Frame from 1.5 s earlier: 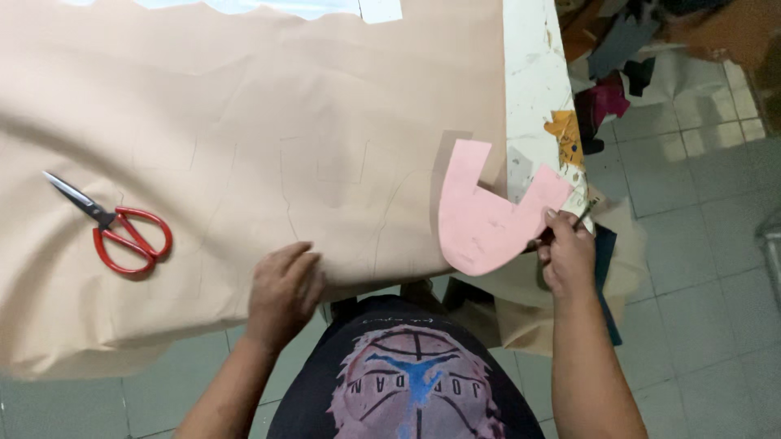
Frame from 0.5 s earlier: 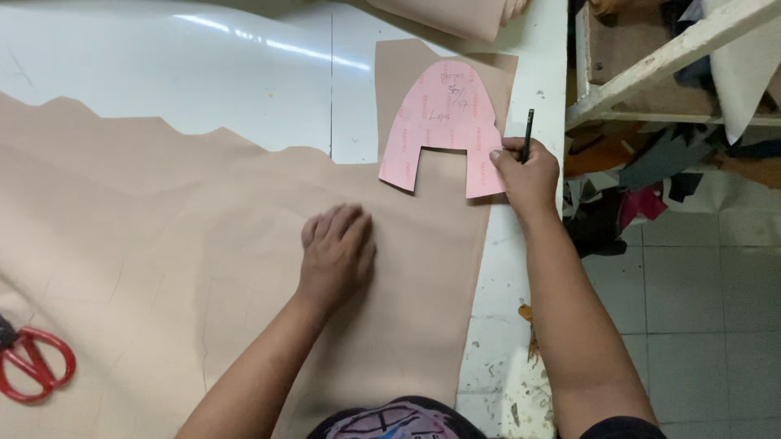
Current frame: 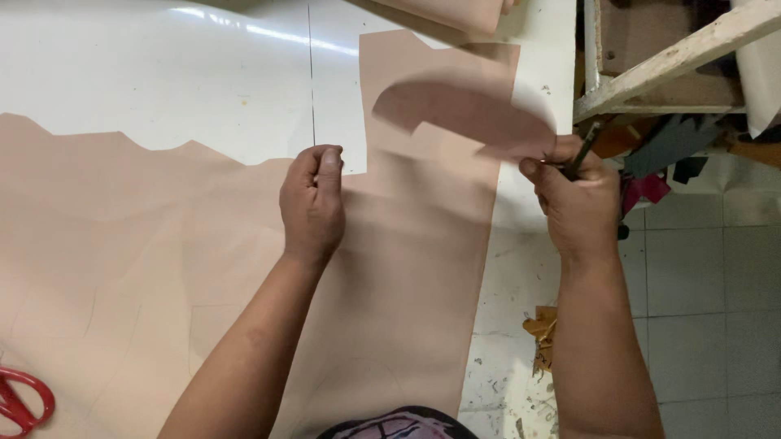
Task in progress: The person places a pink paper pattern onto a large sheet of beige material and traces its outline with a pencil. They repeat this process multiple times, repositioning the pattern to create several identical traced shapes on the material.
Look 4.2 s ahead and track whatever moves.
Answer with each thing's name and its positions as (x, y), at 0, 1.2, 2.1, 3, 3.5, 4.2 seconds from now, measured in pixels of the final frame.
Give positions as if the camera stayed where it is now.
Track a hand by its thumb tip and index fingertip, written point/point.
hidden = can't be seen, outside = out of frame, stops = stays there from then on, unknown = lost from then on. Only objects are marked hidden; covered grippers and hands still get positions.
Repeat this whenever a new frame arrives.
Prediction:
pink paper pattern: (464, 116) (429, 127) stops
dark green pencil: (582, 152) (507, 136) (497, 148) (492, 153) stops
left hand: (337, 155)/(343, 147) (378, 156)/(369, 108) (377, 161)/(369, 112) (374, 156)/(368, 107) stops
right hand: (528, 167)/(531, 153) (474, 146)/(477, 149) (475, 157)/(480, 147) (474, 158)/(478, 142) stops

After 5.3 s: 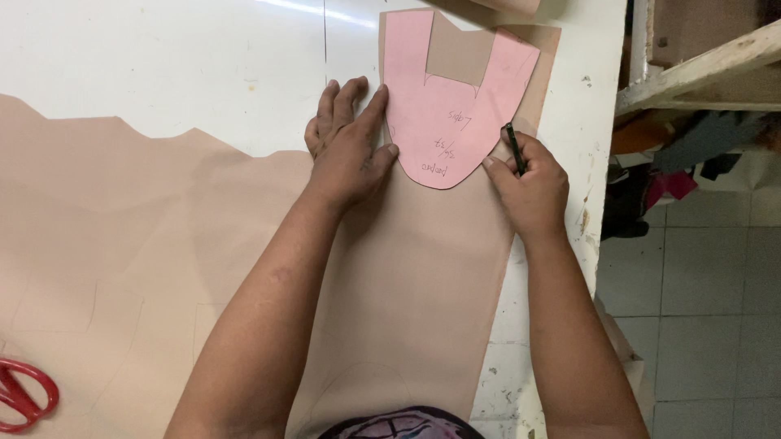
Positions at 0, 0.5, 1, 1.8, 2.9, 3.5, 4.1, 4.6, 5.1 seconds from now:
pink paper pattern: (448, 111) (449, 112) (448, 113) (527, 105) (498, 166) (490, 138) (460, 123) (459, 118) (457, 117)
dark green pencil: (516, 150) (513, 143) (516, 145) (582, 173) (597, 120) (598, 128) (558, 70) (560, 59) (567, 50)
left hand: (392, 154)/(382, 91) (391, 154)/(383, 91) (393, 157)/(383, 93) (390, 157)/(382, 104) (435, 195)/(410, 114) (412, 169)/(392, 108) (414, 197)/(398, 119) (422, 201)/(401, 122) (419, 185)/(394, 121)
right hand: (487, 162)/(504, 140) (487, 161)/(500, 142) (489, 164)/(498, 144) (523, 163)/(546, 165) (553, 155)/(590, 144) (534, 122)/(563, 106) (510, 99)/(545, 90) (514, 88)/(542, 74) (518, 82)/(544, 70)

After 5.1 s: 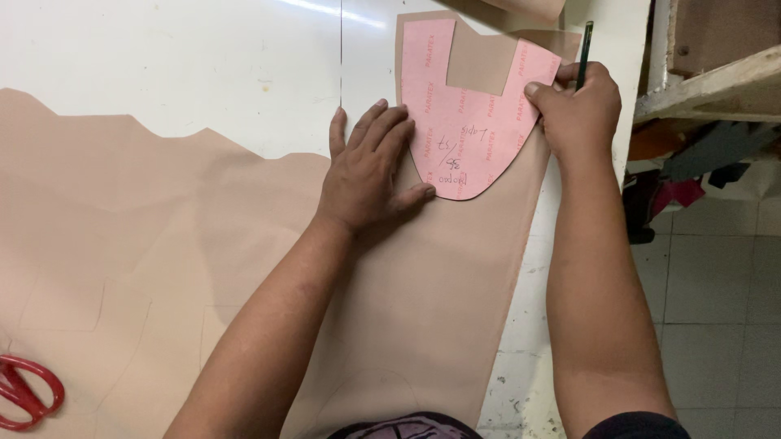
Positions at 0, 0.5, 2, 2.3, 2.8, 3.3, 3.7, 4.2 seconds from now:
dark green pencil: (583, 56) (585, 59) (585, 57) (585, 57) (584, 58) (584, 58) (582, 58) (572, 27)
left hand: (429, 189)/(407, 124) (414, 172)/(402, 125) (442, 194)/(407, 116) (438, 202)/(408, 120) (433, 195)/(400, 133) (438, 198)/(410, 124) (440, 196)/(424, 131) (450, 161)/(443, 141)
right hand: (533, 87)/(559, 76) (533, 86)/(558, 76) (537, 81)/(547, 88) (539, 79)/(548, 88) (539, 79)/(549, 88) (539, 79)/(550, 88) (538, 79)/(550, 89) (535, 49)/(540, 70)

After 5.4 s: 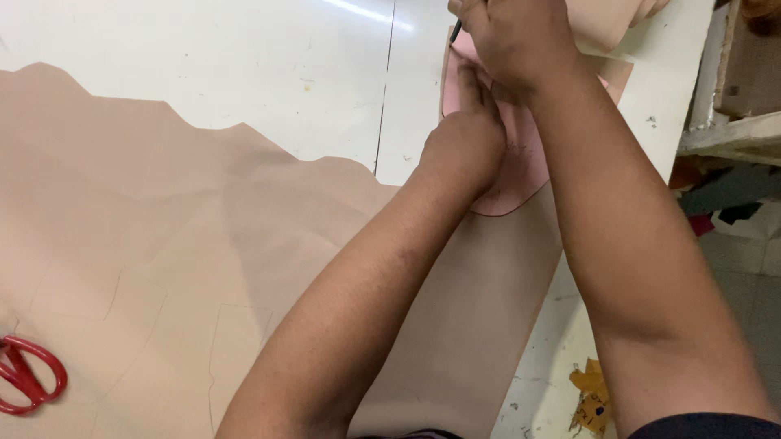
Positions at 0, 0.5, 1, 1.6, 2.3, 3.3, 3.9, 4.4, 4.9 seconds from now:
pink paper pattern: (512, 146) (510, 137) (506, 136) (511, 136) (512, 139) (507, 136) (508, 131) (497, 100) (506, 129)
dark green pencil: hidden (480, 13) (521, 23) (589, 71) (589, 44) (550, 223) (577, 167) (470, 132) (637, 98)
left hand: (478, 130)/(469, 66) (463, 136)/(471, 70) (475, 168)/(471, 106) (497, 159)/(476, 97) (502, 136)/(535, 115) (487, 162)/(482, 112) (481, 141)/(481, 135) (496, 201)/(510, 173) (458, 201)/(470, 164)

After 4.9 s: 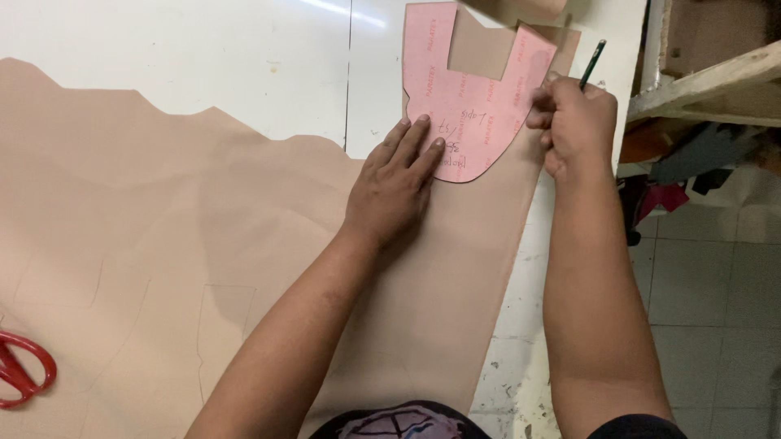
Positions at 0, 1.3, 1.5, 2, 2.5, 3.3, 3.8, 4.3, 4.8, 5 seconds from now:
pink paper pattern: (471, 104) (448, 83) (458, 84) (392, 274) (432, 226) (436, 230) (441, 226) (440, 229) (422, 237) (428, 238)
dark green pencil: (591, 67) (554, 51) (521, 63) (456, 319) (495, 247) (500, 251) (505, 250) (503, 253) (487, 255) (496, 258)
left hand: (431, 177)/(440, 141) (405, 170)/(429, 133) (415, 166)/(421, 127) (380, 309)/(384, 288) (369, 269)/(355, 228) (320, 262)/(328, 239) (296, 328)/(286, 291) (295, 329)/(286, 294) (372, 289)/(351, 251) (382, 283)/(362, 249)
right hand: (551, 80)/(541, 85) (506, 44)/(508, 77) (485, 84)/(487, 93) (434, 337)/(438, 305) (461, 258)/(483, 247) (464, 259)/(485, 248) (468, 260)/(489, 248) (468, 261)/(487, 253) (453, 266)/(467, 260) (460, 266)/(474, 260)

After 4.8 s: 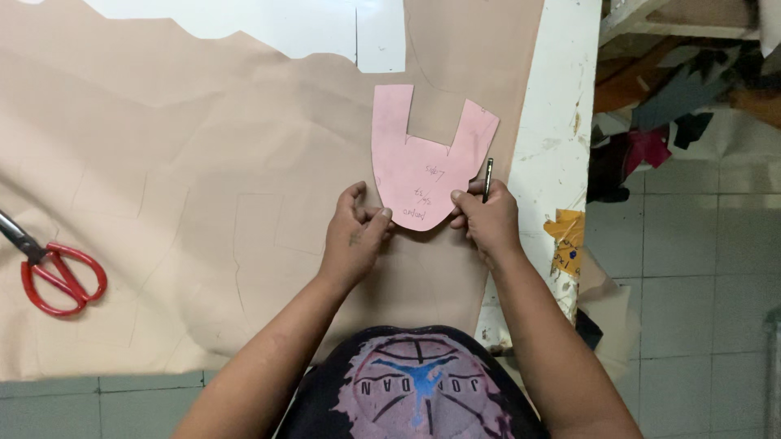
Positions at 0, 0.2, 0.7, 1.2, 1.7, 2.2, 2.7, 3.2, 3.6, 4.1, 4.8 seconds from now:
pink paper pattern: (426, 166) (432, 167) (434, 186) (432, 190) (433, 168) stops
dark green pencil: (487, 180) (495, 182) (496, 200) (489, 213) (509, 174) (501, 171) (499, 171) (497, 174) (484, 186) (489, 200) (488, 202)
left hand: (384, 211)/(362, 184) (393, 207)/(372, 182) (381, 215)/(371, 176) (388, 222)/(373, 177) (396, 220)/(384, 153) (397, 225)/(386, 157) (395, 218)/(384, 153) stops
right hand: (456, 193)/(468, 189) (463, 192)/(475, 188) (471, 211)/(484, 204) (470, 218)/(482, 199) (471, 184)/(483, 184) (476, 180)/(481, 189) (474, 180)/(481, 190) (473, 181)/(478, 192) (467, 187)/(475, 192) (470, 203)/(478, 189) (472, 202)/(480, 189)

